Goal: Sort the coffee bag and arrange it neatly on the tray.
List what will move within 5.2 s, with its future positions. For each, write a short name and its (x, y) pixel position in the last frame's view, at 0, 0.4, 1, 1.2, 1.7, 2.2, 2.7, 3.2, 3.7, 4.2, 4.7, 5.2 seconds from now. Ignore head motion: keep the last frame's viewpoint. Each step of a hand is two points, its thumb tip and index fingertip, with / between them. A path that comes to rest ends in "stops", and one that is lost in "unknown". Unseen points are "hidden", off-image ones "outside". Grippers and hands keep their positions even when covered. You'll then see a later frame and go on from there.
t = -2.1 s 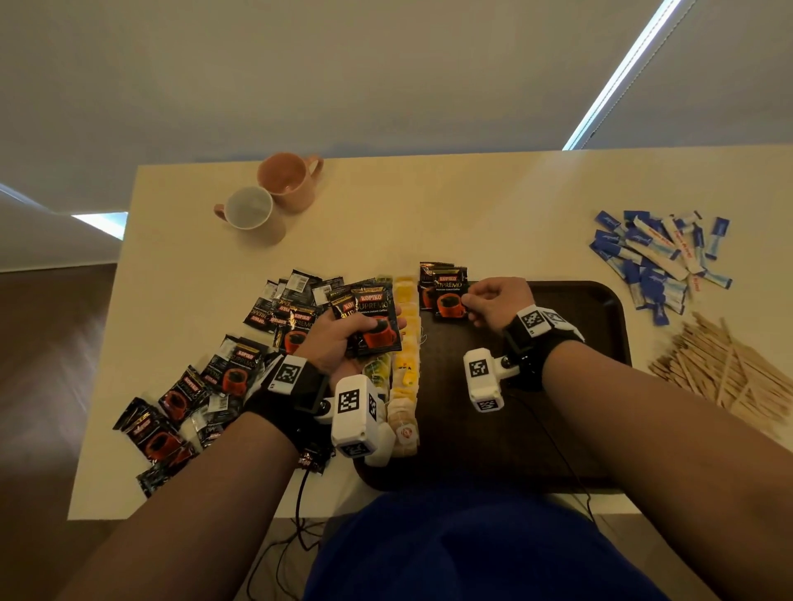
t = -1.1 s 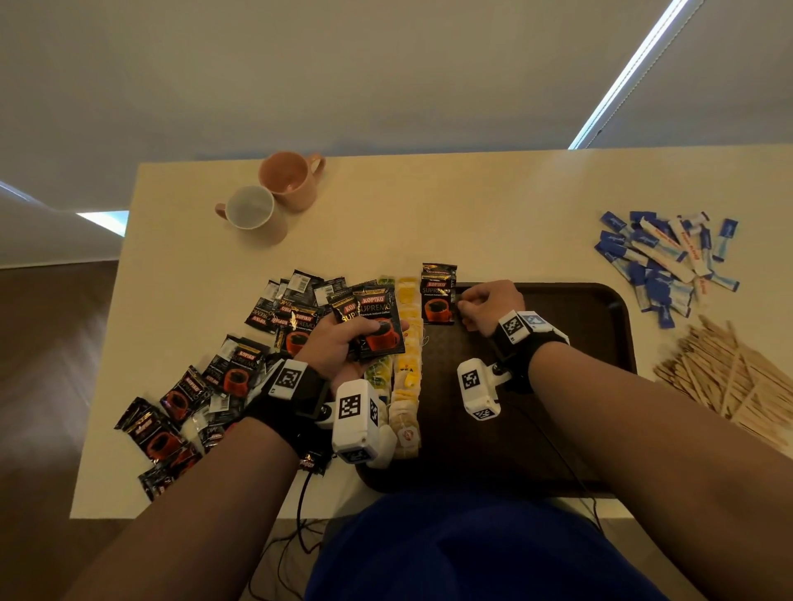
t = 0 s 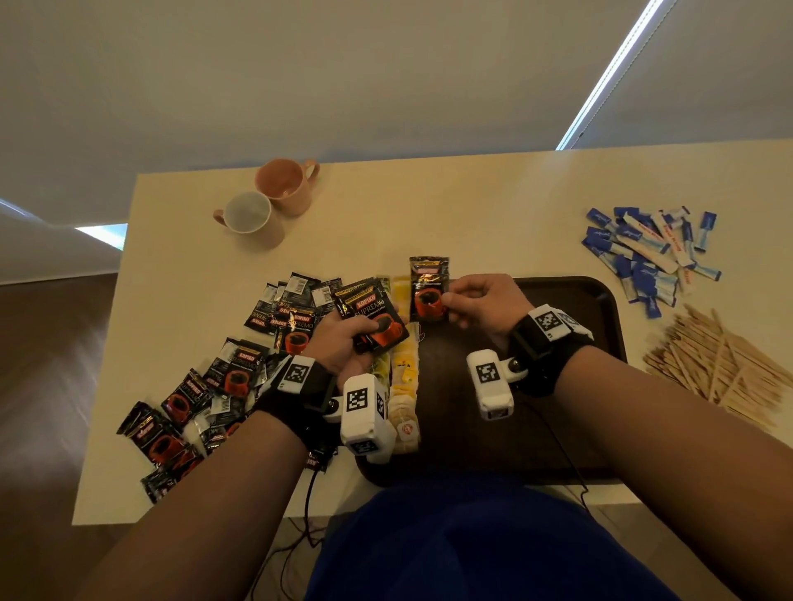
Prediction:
black coffee sachet: (429, 289) (439, 305) (433, 306) (434, 307) (433, 303) (432, 297) (432, 297) (432, 297) hidden hidden hidden hidden
black coffee sachet: hidden hidden hidden hidden (394, 312) (450, 305) (437, 322) (434, 320) stops
black coffee sachet: hidden hidden hidden hidden hidden hidden hidden hidden (400, 329) (424, 326) (447, 332) (435, 331)
stack of black coffee sachets: (370, 315) (367, 318) (366, 319) (368, 318) (357, 319) (363, 321) (363, 323) (368, 326) (367, 327) (374, 338) (362, 344) (358, 345)
left hand: (377, 329)/(381, 306) (377, 330)/(372, 309) (372, 331)/(371, 310) (374, 329)/(370, 312) (386, 320)/(382, 306) (372, 329)/(382, 311) (371, 331)/(380, 312) (378, 336)/(378, 313) (405, 338)/(391, 318) (379, 352)/(384, 328) (367, 356)/(372, 329) (362, 356)/(367, 330)
right hand: (443, 300)/(444, 295) (453, 311)/(456, 307) (443, 311)/(450, 313) (448, 304)/(455, 312) (406, 299)/(406, 301) (463, 303)/(466, 298) (448, 316)/(454, 314) (443, 312)/(452, 313) (419, 323)/(420, 325) (439, 328)/(440, 326) (461, 333)/(463, 327) (448, 330)/(453, 333)

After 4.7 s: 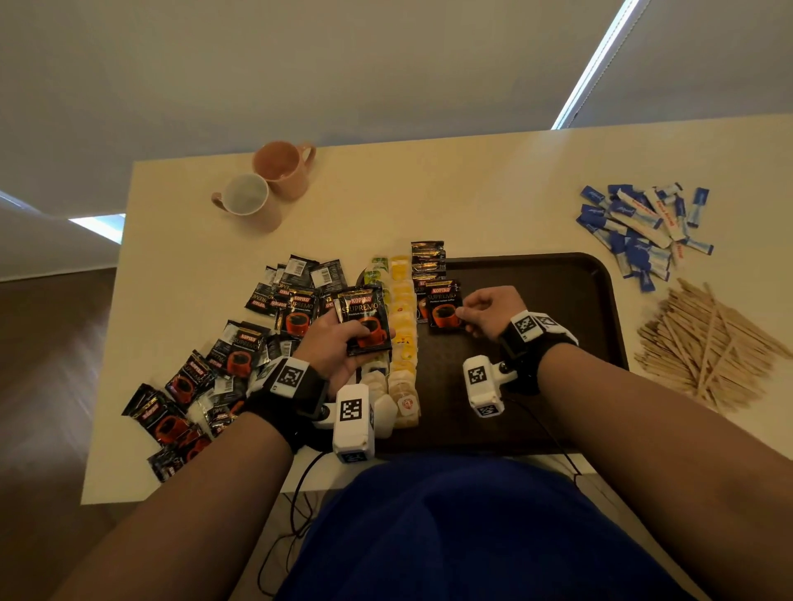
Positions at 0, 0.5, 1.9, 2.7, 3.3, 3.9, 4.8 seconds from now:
black coffee sachet: (445, 306) (433, 305) (427, 292) (427, 292) hidden hidden hidden
black coffee sachet: hidden hidden (450, 319) (432, 312) (438, 308) stops
black coffee sachet: hidden hidden hidden hidden (393, 308) (438, 330) (439, 340)
left hand: (367, 332)/(371, 305) (361, 331)/(366, 306) (374, 330)/(376, 307) (374, 329)/(374, 307) (389, 322)/(384, 302) (372, 329)/(374, 311) (376, 328)/(372, 309)
right hand: (459, 310)/(460, 304) (446, 308)/(450, 310) (458, 321)/(460, 319) (443, 322)/(453, 321) (401, 304)/(408, 310) (446, 324)/(452, 323) (454, 303)/(462, 309)

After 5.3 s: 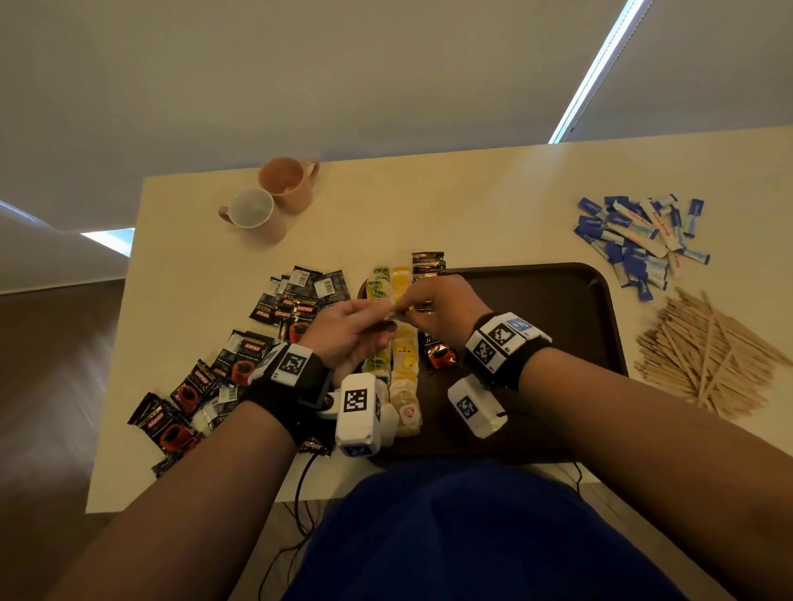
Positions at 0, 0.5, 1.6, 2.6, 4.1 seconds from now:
black coffee sachet: (392, 315) (395, 320) (441, 357) (435, 347) (434, 349)
left hand: (385, 299)/(386, 306) (382, 309)/(377, 305) (360, 337)/(368, 330) (355, 338)/(362, 333) (228, 434)/(168, 443)
right hand: (401, 315)/(392, 309) (413, 321)/(413, 325) (446, 354)/(458, 353) (441, 340)/(454, 337) (290, 430)/(297, 388)

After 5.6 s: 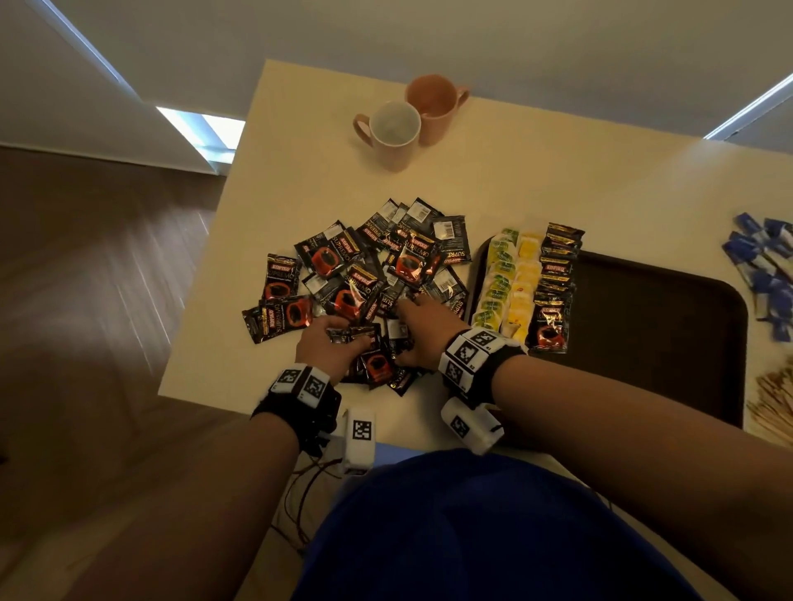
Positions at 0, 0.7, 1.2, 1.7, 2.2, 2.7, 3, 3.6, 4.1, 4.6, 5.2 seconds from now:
bunch of black coffee sachets: (363, 352) (368, 357) (356, 365) (317, 332) (386, 285) (434, 280) (451, 275) (463, 281) (453, 269) (478, 274) (473, 277)
small bunch of black coffee sachets: (398, 331) (394, 337) (398, 345) (399, 281) (438, 260) (506, 249) (528, 220) (528, 250) (528, 272) (515, 236) hidden
left hand: (367, 335)/(347, 326) (381, 357)/(355, 335) (369, 361)/(345, 343) (339, 321)/(310, 303) (393, 270)/(386, 261) (441, 261)/(446, 264) (466, 255)/(461, 256) (461, 228)/(466, 221) (451, 246)/(454, 242) (478, 247)/(482, 236) (480, 257)/(472, 257)
right hand: (395, 361)/(402, 312) (408, 356)/(391, 312) (404, 348)/(395, 319) (390, 286)/(407, 280) (432, 258)/(438, 258) (513, 229)/(509, 229) (539, 216)/(530, 192) (492, 271)/(464, 246) (530, 229)/(526, 222) (507, 237)/(518, 219) (507, 258)/(499, 251)

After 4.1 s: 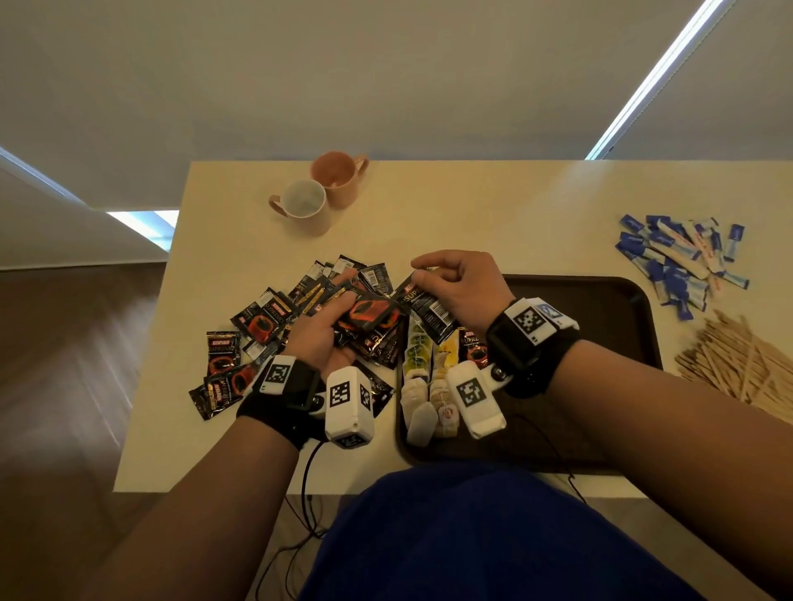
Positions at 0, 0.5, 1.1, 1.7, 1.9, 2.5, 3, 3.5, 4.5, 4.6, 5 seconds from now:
bunch of black coffee sachets: (364, 316) (381, 317) (380, 321) (377, 316) (355, 310) (373, 304) (372, 318) (385, 316) stops
small bunch of black coffee sachets: (425, 307) (402, 280) hidden hidden hidden hidden hidden hidden hidden hidden hidden
black coffee sachet: hidden hidden hidden (398, 288) (408, 298) (385, 269) hidden hidden hidden hidden hidden
left hand: (356, 297)/(362, 292) (376, 294)/(382, 283) (377, 303)/(380, 302) (369, 295)/(378, 301) (348, 291)/(354, 294) (368, 263)/(382, 275) (377, 281)/(392, 286) (409, 299)/(411, 294) (406, 306)/(409, 293) (402, 304)/(409, 294) (411, 308)/(410, 290)
right hand: (415, 271)/(415, 265) (396, 282)/(401, 265) (405, 299)/(398, 293) (402, 299)/(404, 292) (412, 294)/(419, 287) (401, 278)/(406, 283) (385, 315)/(408, 288) (385, 360)/(382, 251) (377, 350)/(372, 265) (379, 349)/(374, 267) (383, 345)/(372, 267)

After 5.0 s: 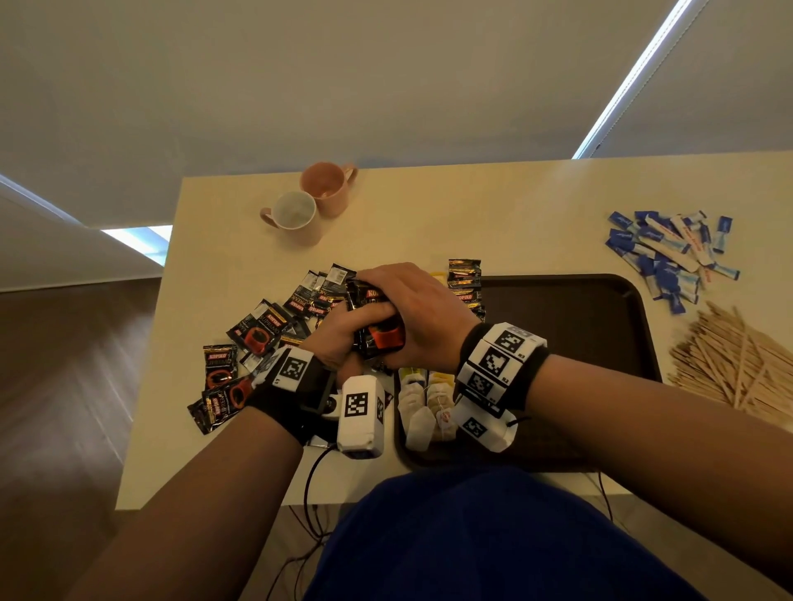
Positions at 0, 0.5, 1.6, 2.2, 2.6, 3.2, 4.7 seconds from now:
bunch of black coffee sachets: (377, 320) (379, 311) (394, 334) (391, 347) (395, 345) (397, 342) (400, 354)
black coffee sachet: hidden hidden (486, 340) (475, 361) (469, 363) (472, 370) (472, 370)
black coffee sachet: hidden hidden hidden hidden hidden (431, 336) (485, 381)
left hand: (401, 315)/(400, 296) (398, 313)/(398, 295) (401, 336)/(389, 328) (391, 350)/(390, 338) (396, 349)/(391, 340) (432, 344)/(411, 333) (410, 357)/(397, 339)
right hand: (376, 352)/(362, 276) (406, 288)/(412, 258) (498, 339)/(500, 330) (484, 363)/(491, 352) (482, 362)/(488, 357) (459, 324)/(459, 340) (503, 382)/(499, 375)

